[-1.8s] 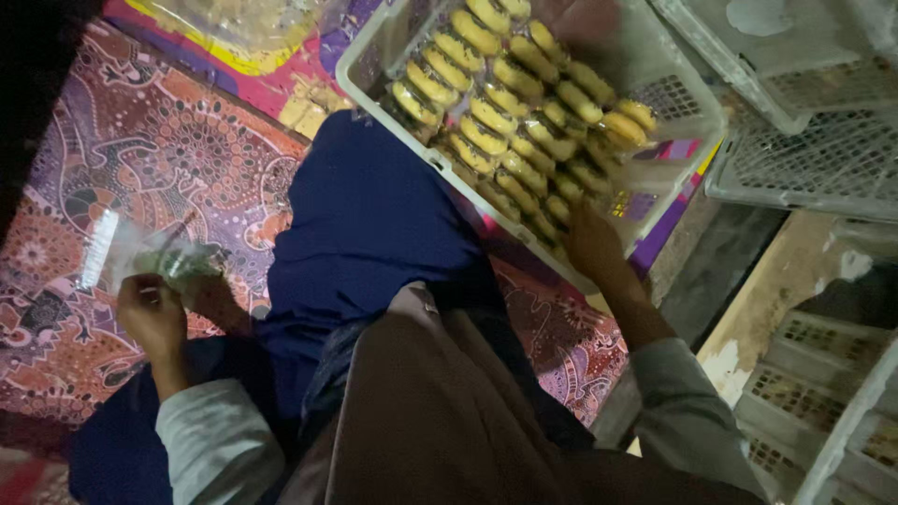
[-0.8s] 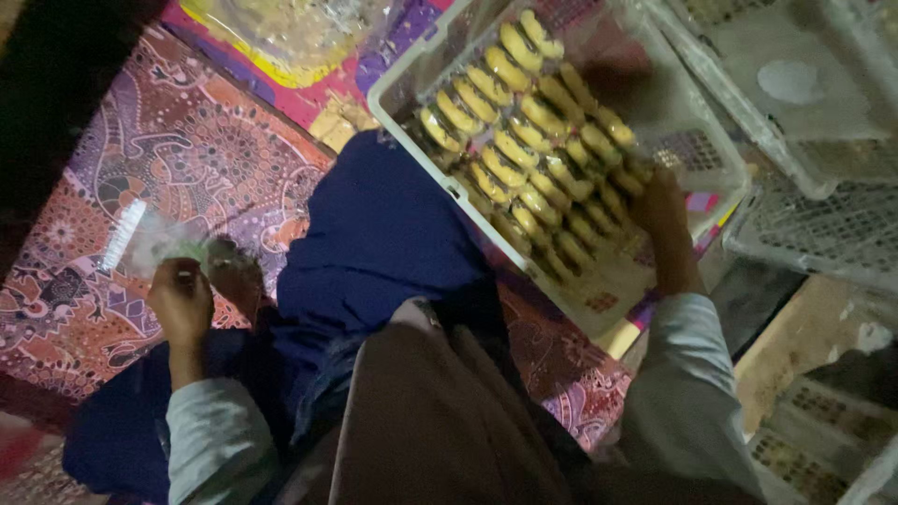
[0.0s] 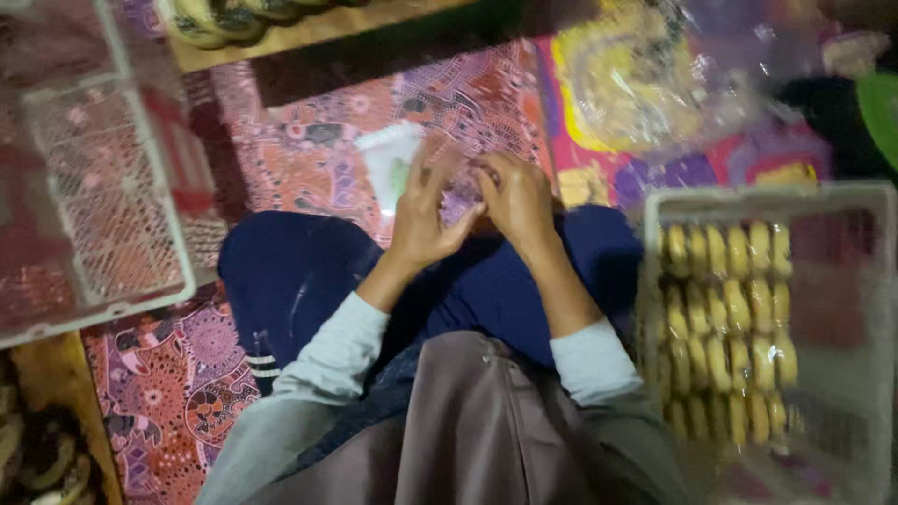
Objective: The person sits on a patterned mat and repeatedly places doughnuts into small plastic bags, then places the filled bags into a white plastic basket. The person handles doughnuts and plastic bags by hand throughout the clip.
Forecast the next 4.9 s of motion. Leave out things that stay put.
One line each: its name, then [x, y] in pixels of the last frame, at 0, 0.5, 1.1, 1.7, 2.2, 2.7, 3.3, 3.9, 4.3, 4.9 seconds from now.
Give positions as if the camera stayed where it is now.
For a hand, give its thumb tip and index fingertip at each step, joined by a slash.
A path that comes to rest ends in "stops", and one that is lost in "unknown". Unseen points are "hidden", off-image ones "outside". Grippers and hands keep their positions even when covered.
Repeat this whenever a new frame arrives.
clear plastic bag with green print: [452, 171] [255, 70] [211, 30] [261, 23] outside [182, 78] [127, 196] [38, 357] [57, 348] [175, 323]
chocolate sprinkle doughnut: hidden outside outside outside [323, 77] [287, 89] [222, 180] [153, 328] [147, 327] [214, 315]
left hand: [468, 198]/[464, 157] [395, 167]/[384, 146] [270, 75]/[285, 74] [293, 81]/[331, 61] [277, 70]/[300, 38] [377, 157]/[329, 135] [330, 224]/[295, 197] [225, 278]/[229, 271] [216, 294]/[219, 285] [233, 288]/[266, 275]
right hand: [475, 167]/[473, 157] [393, 142]/[384, 83] outside outside [347, 128]/[363, 59] [337, 124]/[344, 52] [319, 177]/[319, 131] [215, 289]/[194, 281] [317, 228]/[306, 203] [285, 256]/[276, 257]

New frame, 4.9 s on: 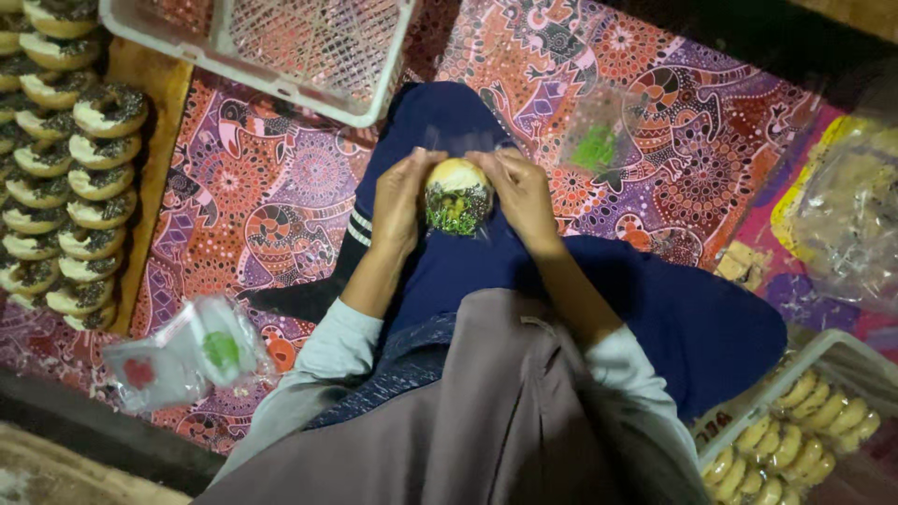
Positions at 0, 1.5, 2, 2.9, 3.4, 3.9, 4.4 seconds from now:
clear plastic bag with green print: [457, 196] [658, 187] stops
chocolate sprinkle doughnut: [457, 198] [658, 187] stops
clear plastic bag with green print: [596, 140] [614, 93] [640, 103] [622, 105] [638, 60] outside [575, 21]
left hand: [409, 152]/[438, 157] [630, 84]/[631, 32] [631, 86]/[636, 74] [592, 91]/[595, 84] [636, 55]/[633, 7] outside outside
right hand: [484, 158]/[470, 150] [633, 93]/[627, 83] [671, 93]/[681, 72] [680, 88]/[681, 76] [626, 103]/[643, 50] outside outside

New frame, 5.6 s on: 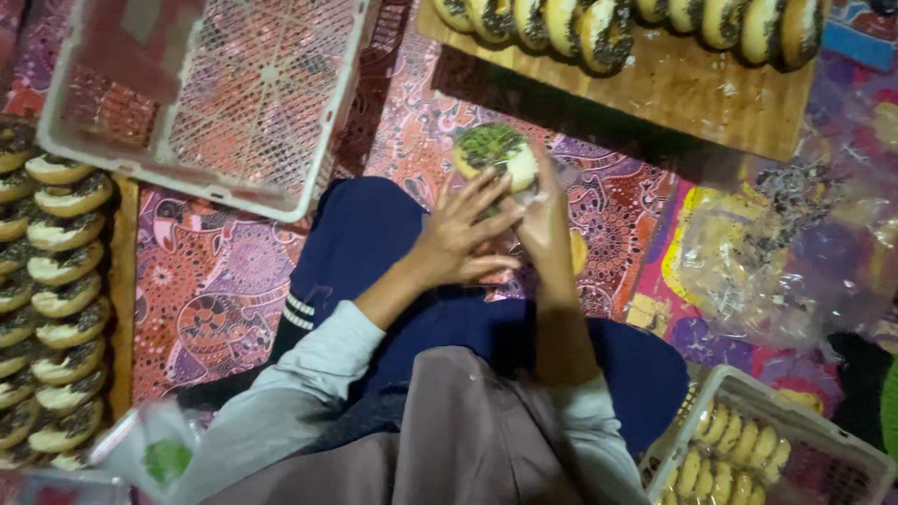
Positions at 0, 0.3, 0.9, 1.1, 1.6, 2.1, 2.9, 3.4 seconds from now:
clear plastic bag with green print: [494, 157] [393, 256] [393, 274] [389, 258] [401, 280] [391, 260] [565, 253] [575, 290]
chocolate sprinkle doughnut: [495, 157] [378, 267] [364, 290] [360, 273] [389, 290] [386, 265] [573, 249] [593, 285]
left hand: [504, 250]/[507, 216] [369, 239]/[377, 235] [361, 254]/[368, 247] [379, 264]/[381, 253] [374, 246]/[384, 250] [364, 282]/[356, 300] [555, 250]/[541, 249] [566, 264]/[586, 223]
right hand: [498, 191]/[523, 133] [413, 252]/[422, 241] [430, 215]/[422, 192] [435, 281]/[433, 236] [427, 238]/[401, 238] [421, 270]/[426, 282] [575, 246]/[578, 244] [571, 298]/[592, 253]

